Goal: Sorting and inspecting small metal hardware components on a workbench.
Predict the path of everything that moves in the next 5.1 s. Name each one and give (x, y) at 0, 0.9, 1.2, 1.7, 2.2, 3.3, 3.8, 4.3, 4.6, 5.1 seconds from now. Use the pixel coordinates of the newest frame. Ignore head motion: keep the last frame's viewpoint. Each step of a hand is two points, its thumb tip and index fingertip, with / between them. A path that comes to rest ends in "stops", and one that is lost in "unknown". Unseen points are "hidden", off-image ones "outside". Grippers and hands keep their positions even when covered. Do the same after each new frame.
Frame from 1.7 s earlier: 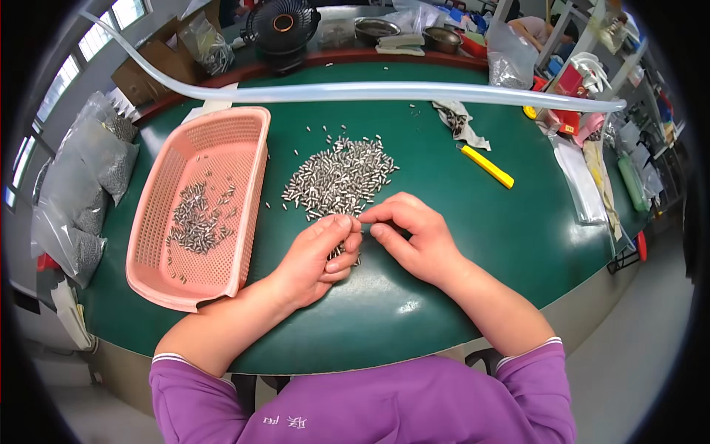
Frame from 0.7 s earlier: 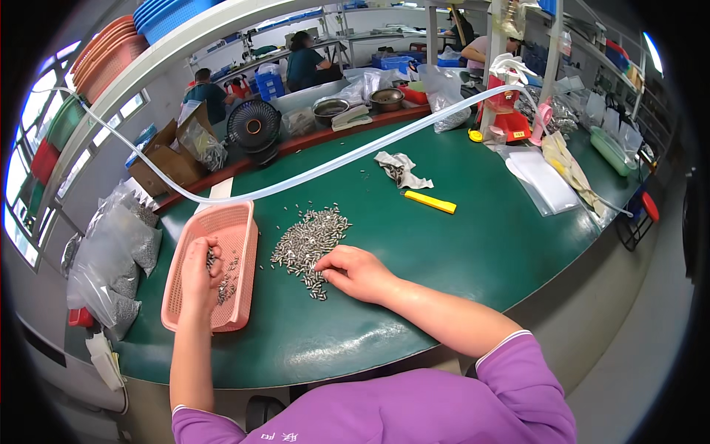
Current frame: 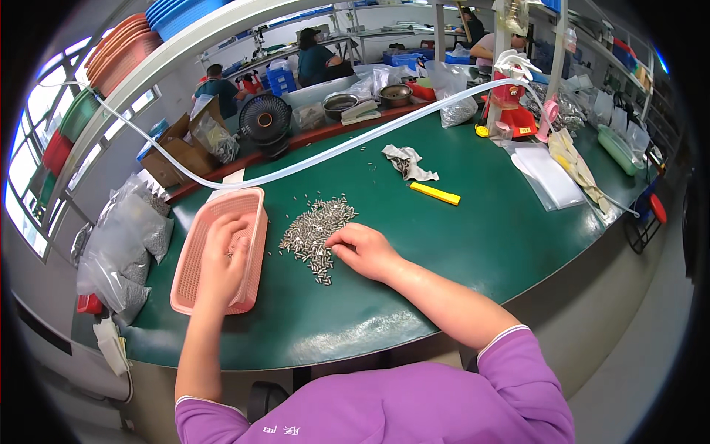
left hand: (246, 241)/(244, 226) (299, 242)/(299, 226) (299, 242)/(301, 228) (293, 235)/(291, 224) (300, 245)/(299, 231) (300, 246)/(298, 229) (297, 244)/(301, 229) (299, 244)/(296, 227) (306, 246)/(288, 221) (347, 279)/(309, 223)
right hand: (335, 249)/(333, 244) (351, 213)/(343, 209) (357, 217)/(343, 209) (346, 210)/(341, 202) (362, 214)/(357, 208) (358, 220)/(352, 204) (368, 208)/(354, 198) (392, 230)/(376, 215) (367, 192)/(367, 183) (336, 239)/(329, 213)

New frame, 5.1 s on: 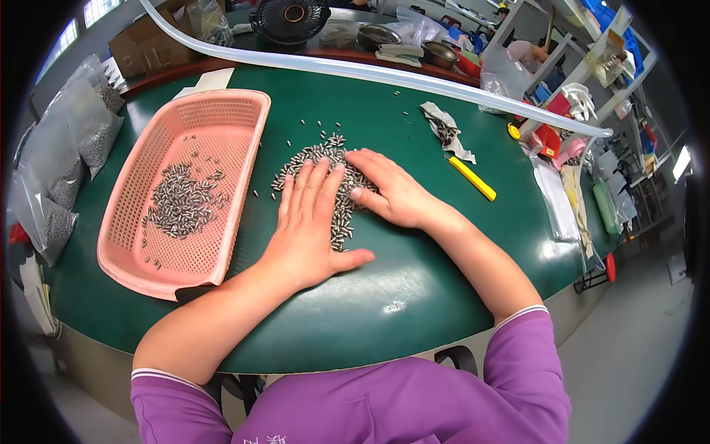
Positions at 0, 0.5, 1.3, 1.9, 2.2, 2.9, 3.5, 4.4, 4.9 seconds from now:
pile of small metal parts: (327, 178) (326, 184) (331, 192) stops
left hand: (362, 252)/(334, 164) (353, 253)/(344, 174) (373, 269)/(380, 268) (377, 270)/(377, 266) (363, 245)/(376, 260) (368, 257)/(372, 252) (373, 257)/(375, 254) (359, 240)/(375, 250) (373, 255)/(376, 254)
right hand: (353, 194)/(349, 156) (363, 244)/(352, 199) (405, 236)/(407, 228) (386, 262)/(385, 252) (410, 219)/(408, 210) (408, 228)/(405, 218) (387, 254)/(385, 244) (404, 227)/(404, 217) (381, 258)/(381, 246)

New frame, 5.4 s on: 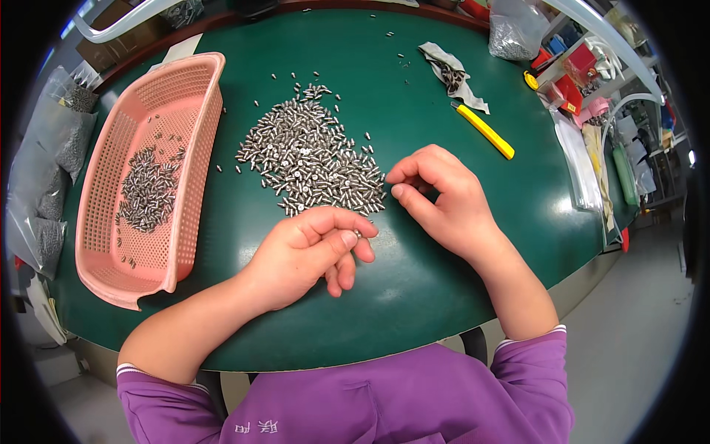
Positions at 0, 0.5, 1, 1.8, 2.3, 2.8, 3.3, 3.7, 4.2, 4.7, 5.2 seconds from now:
yellow utility knife: (485, 131) (485, 131) (485, 131) (485, 131) (476, 126) (431, 139) (422, 146) (429, 154) (412, 302) (394, 297) (391, 295)
small bullet-shaped metal part: hidden hidden (361, 232) (351, 223) (352, 255) (347, 259) (341, 260) (347, 261) (342, 257) stops
left hand: (352, 234)/(369, 234) (359, 241)/(354, 227) (358, 236)/(364, 224) (346, 226)/(353, 231) (347, 263)/(337, 254) (342, 266)/(338, 254) (335, 265)/(335, 254) (339, 264)/(334, 253) (335, 263)/(325, 257) (333, 264)/(318, 259) (332, 264)/(318, 262)
right hand: (401, 189)/(400, 179) (396, 200)/(395, 191) (368, 232)/(363, 221) (386, 212)/(375, 195) (478, 126)/(479, 113) (437, 151)/(418, 119) (418, 149)/(404, 134) (425, 162)/(413, 143) (409, 306)/(408, 279) (394, 309)/(384, 280) (395, 305)/(382, 278)

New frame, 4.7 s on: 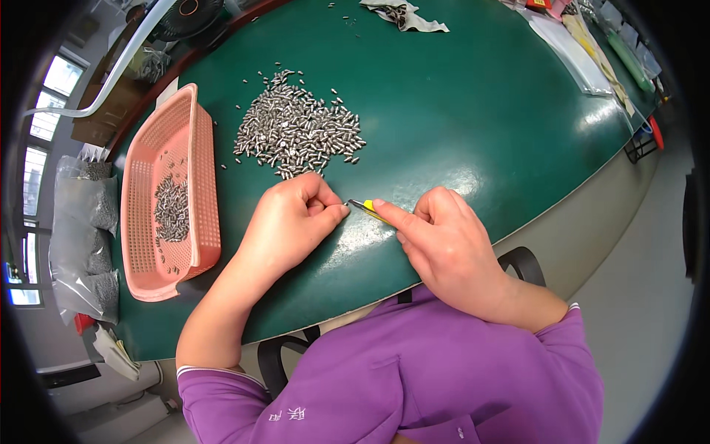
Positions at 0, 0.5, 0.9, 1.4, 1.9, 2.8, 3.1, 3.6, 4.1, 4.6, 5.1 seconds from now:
yellow utility knife: (390, 219) (388, 217) (385, 215) (468, 121) (466, 128) (464, 141) (448, 117) (419, 77) stops
small bullet-shaped metal part: (346, 204) (345, 205) (344, 206) (337, 174) (328, 159) hidden hidden hidden hidden hidden hidden
left hand: (340, 212)/(326, 212) (339, 213)/(326, 215) (339, 214)/(326, 215) (329, 176)/(333, 174) (321, 160)/(331, 157) (305, 155)/(319, 160) (300, 157)/(312, 162) (306, 159)/(316, 160) (336, 177)/(349, 173) (326, 172)/(344, 172) (330, 176)/(337, 170)
right hand: (409, 238)/(383, 208) (409, 235)/(382, 207) (410, 234)/(380, 207) (470, 136)/(463, 105) (342, 145)/(327, 138) (448, 129)/(431, 91) (393, 112)/(384, 92) (382, 146)/(384, 139) (344, 176)/(343, 169) (371, 144)/(364, 137) (366, 166)/(362, 157)

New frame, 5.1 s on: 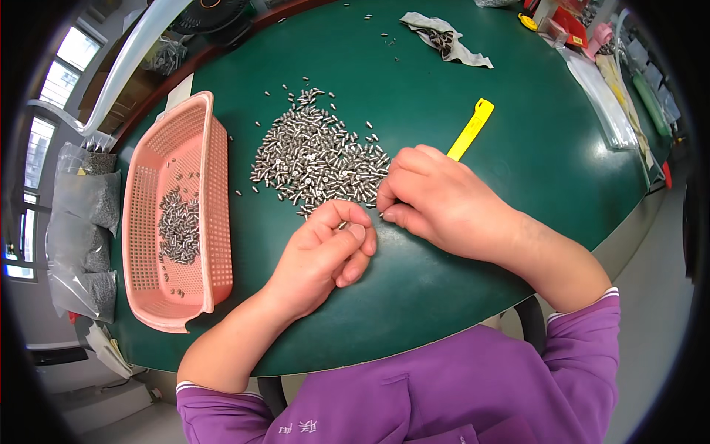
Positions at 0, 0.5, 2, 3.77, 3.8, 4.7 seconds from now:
handful of small metal parts: (343, 226) hidden (354, 242) (345, 227) (345, 227) hidden
left hand: (360, 227)/(367, 219) (357, 215)/(369, 227) (354, 212)/(372, 224) (360, 220)/(368, 219) (360, 221)/(369, 219) (344, 211)/(368, 217)
right hand: (397, 216)/(395, 207) (399, 203)/(394, 195) (391, 216)/(384, 205) (381, 227)/(375, 214) (380, 226)/(374, 214) (408, 194)/(411, 187)

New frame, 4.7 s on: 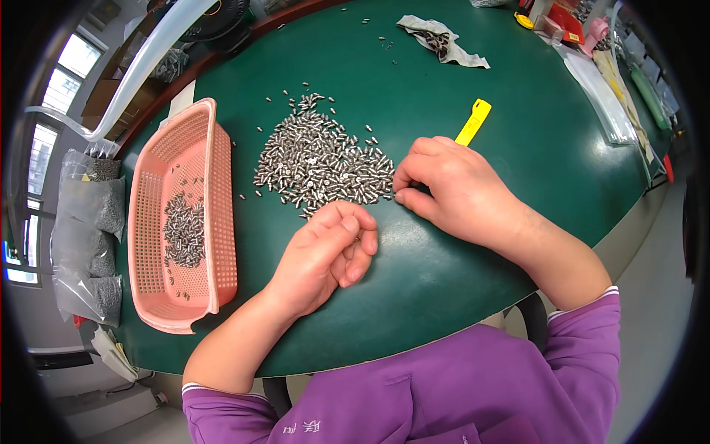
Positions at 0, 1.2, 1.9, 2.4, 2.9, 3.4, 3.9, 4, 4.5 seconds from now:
left hand: (346, 212)/(369, 218) (355, 219)/(373, 215) (349, 212)/(370, 220) (349, 213)/(372, 216) (360, 219)/(374, 223) (343, 209)/(370, 220) (346, 210)/(371, 222) (349, 212)/(371, 222) (362, 221)/(373, 226)
right hand: (408, 195)/(411, 188) (394, 201)/(396, 194) (404, 179)/(398, 169) (404, 192)/(405, 185) (387, 207)/(381, 197) (399, 198)/(401, 188) (400, 208)/(398, 198) (396, 211)/(395, 201) (386, 212)/(379, 201)

